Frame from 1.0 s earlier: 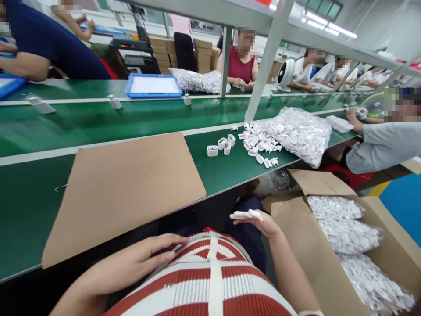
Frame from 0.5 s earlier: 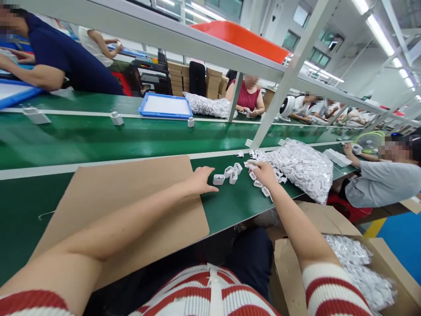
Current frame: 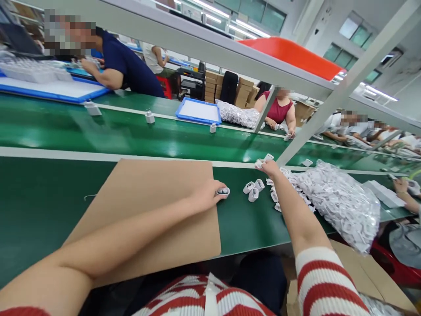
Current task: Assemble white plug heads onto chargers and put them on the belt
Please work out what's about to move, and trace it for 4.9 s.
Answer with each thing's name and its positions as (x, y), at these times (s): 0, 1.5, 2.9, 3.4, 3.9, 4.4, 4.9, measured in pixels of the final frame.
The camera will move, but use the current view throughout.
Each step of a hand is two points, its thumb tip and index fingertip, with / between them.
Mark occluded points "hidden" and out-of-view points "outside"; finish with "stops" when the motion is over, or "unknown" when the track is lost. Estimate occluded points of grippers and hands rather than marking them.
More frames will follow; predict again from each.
white charger body: (224, 191) (193, 189) (188, 188) (168, 179) (140, 167) (97, 147) (97, 147)
white charger body: (307, 162) (307, 162) (307, 162) (307, 162) (307, 162) (219, 156) (201, 188)
white plug head: (261, 164) (190, 185) (188, 185) (165, 173) (138, 158) (104, 139) (104, 139)
white plug head: hidden hidden hidden hidden (269, 181) (248, 172) (209, 184)
left hand: (225, 194)/(226, 191) (207, 195)/(204, 192) (207, 195)/(202, 195) unknown
right hand: (255, 162)/(253, 162) (208, 190)/(202, 190) (213, 190)/(205, 191) (244, 180)/(244, 171) (270, 182)/(269, 178) (247, 173)/(248, 170) (206, 184)/(208, 178)

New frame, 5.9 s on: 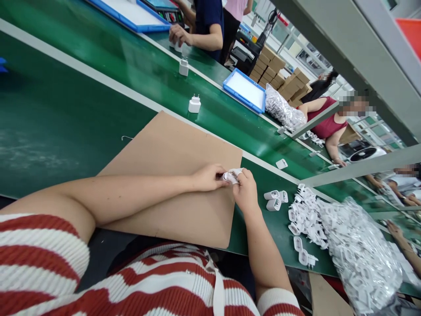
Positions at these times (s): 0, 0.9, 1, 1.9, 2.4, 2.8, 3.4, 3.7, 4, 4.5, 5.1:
white charger body: (227, 176) (231, 182) (233, 187) (246, 200) (256, 210) (281, 227) (276, 207) (264, 164) (233, 122) (181, 100) (181, 100)
white charger body: (282, 164) (282, 164) (282, 164) (282, 164) (282, 164) (282, 164) (282, 164) (282, 164) (282, 164) (246, 142) (246, 188)
white plug head: (232, 176) (236, 182) (240, 187) (277, 218) (266, 213) (303, 231) (280, 197) (276, 163) (237, 120) (182, 92) (182, 92)
white plug head: hidden hidden hidden hidden hidden hidden hidden hidden hidden (302, 211) (283, 184)
right hand: (238, 183)/(230, 179) (236, 182)/(231, 181) (236, 182)/(230, 180) (235, 185)/(229, 174) (234, 183)/(230, 173) (231, 187)/(244, 166) (238, 189)/(237, 173) (266, 192)/(267, 180) (297, 214)/(293, 206) (300, 214)/(297, 205) (279, 184)/(280, 178)

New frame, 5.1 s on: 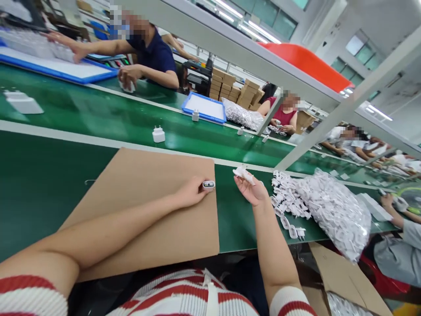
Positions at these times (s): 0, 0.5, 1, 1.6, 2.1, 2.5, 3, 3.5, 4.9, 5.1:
white charger body: (209, 184) (199, 178) (194, 178) (206, 183) (190, 141) (59, 117) stops
white charger body: (249, 188) (249, 188) (249, 188) (249, 188) (249, 188) (249, 188) (228, 188) (203, 190) (205, 189) (197, 159)
white plug head: (241, 172) (218, 181) (207, 181) (208, 182) (187, 137) (170, 131) stops
white plug head: hidden hidden hidden hidden (272, 202) (268, 201) (257, 205) (199, 187) (204, 186) (198, 156)
left hand: (211, 191)/(211, 187) (210, 190)/(209, 187) (210, 190)/(206, 189) (211, 190)/(210, 187) (191, 143)/(185, 139) (236, 183)/(245, 172) (232, 197)/(229, 189) (208, 198)/(203, 194) (208, 196)/(205, 191) (202, 165)/(196, 161)
right hand: (243, 174)/(244, 169) (217, 179)/(221, 175) (215, 186)/(206, 183) (213, 190)/(213, 176) (276, 206)/(273, 203) (264, 199)/(267, 198) (252, 200)/(255, 197) (211, 190)/(202, 183) (216, 195)/(214, 183) (265, 197)/(263, 192)

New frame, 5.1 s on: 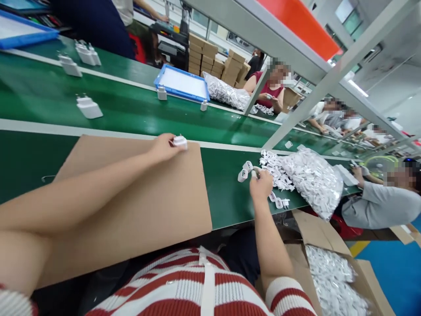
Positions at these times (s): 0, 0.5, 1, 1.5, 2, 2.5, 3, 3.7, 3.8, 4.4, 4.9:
white charger body: (180, 143) (159, 118) (49, 96) stops
white charger body: (243, 176) (243, 176) (244, 177) (201, 181) (190, 179) (186, 177) (183, 177) (184, 174) (187, 175) (175, 123) (56, 110)
white plug head: (180, 139) (158, 113) (41, 87) stops
white plug head: hidden (267, 173) (276, 186) (233, 185) (180, 173) (179, 171) (183, 172) (188, 171) (190, 172) (176, 119) (46, 101)
left hand: (186, 149)/(179, 145) (166, 124)/(152, 116) (240, 180)/(246, 178) (204, 184)/(202, 182) (200, 185)/(198, 181) (200, 184)/(196, 183) (200, 183)/(197, 184) (199, 184)/(196, 182) (199, 184)/(196, 184) (176, 131)/(172, 122) (220, 152)/(225, 137)
right hand: (254, 175)/(252, 170) (266, 181)/(264, 175) (265, 182)/(262, 180) (233, 182)/(229, 174) (207, 177)/(198, 177) (207, 176)/(197, 176) (207, 177)/(199, 180) (206, 179)/(199, 181) (204, 180)/(197, 181) (262, 176)/(264, 172) (259, 170)/(260, 168)

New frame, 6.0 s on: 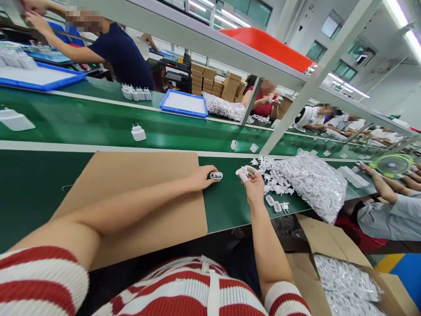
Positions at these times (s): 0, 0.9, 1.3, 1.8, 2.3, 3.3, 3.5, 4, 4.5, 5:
white charger body: (216, 176) (177, 179) (180, 182) (184, 181) (190, 183) (52, 116) stops
white charger body: (234, 145) (234, 145) (234, 145) (234, 145) (234, 145) (188, 135) (189, 135) (185, 179) (168, 176) (169, 177)
white plug head: (242, 174) (165, 171) (175, 176) (183, 177) (192, 180) (44, 108) stops
white plug head: hidden hidden hidden hidden hidden (229, 165) (229, 164) (177, 163) (147, 169) (157, 171)
left hand: (217, 180)/(217, 176) (191, 186)/(189, 185) (192, 187)/(189, 187) (184, 189)/(189, 181) (193, 187)/(193, 184) (194, 140)/(189, 138) (194, 142)/(193, 141) (195, 188)/(195, 181) (194, 186)/(192, 184) (194, 186)/(192, 184)
right hand: (240, 173)/(244, 167) (199, 182)/(191, 184) (194, 183)/(191, 183) (190, 183)/(190, 181) (199, 182)/(195, 169) (239, 176)/(238, 169) (235, 174)/(239, 166) (206, 176)/(206, 170) (203, 180)/(191, 179) (201, 182)/(193, 181)

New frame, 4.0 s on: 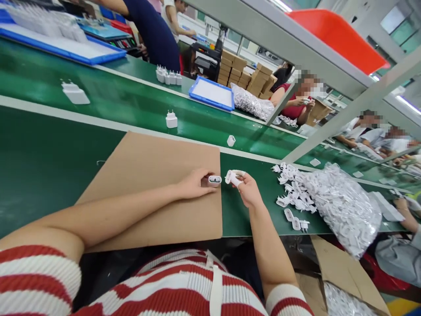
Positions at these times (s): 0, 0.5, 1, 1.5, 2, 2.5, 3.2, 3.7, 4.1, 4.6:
white charger body: (214, 181) (191, 174) (200, 180) (189, 141) (172, 106) (161, 117) stops
white charger body: (231, 140) (231, 140) (231, 140) (231, 140) (231, 140) (201, 127) (207, 184) (202, 180) stops
white plug head: (230, 177) (189, 171) (200, 178) (180, 134) (168, 98) (161, 110) stops
white plug head: hidden hidden hidden hidden (270, 186) (271, 191) (235, 185) (225, 188) (224, 183) (219, 186)
left hand: (215, 187)/(215, 179) (216, 185)/(212, 181) (214, 184)/(212, 182) (204, 150)/(203, 146) (193, 123)/(187, 115) (207, 134)/(206, 127) (208, 193)/(218, 180) (210, 192)/(212, 179) (212, 190)/(208, 179) (213, 187)/(209, 177)
right hand: (229, 177)/(229, 170) (225, 181)/(213, 176) (222, 181)/(214, 178) (267, 202)/(282, 194) (274, 193)/(274, 194) (265, 191)/(272, 191) (236, 186)/(238, 184) (224, 188)/(228, 188) (221, 183)/(232, 181) (216, 186)/(219, 179)

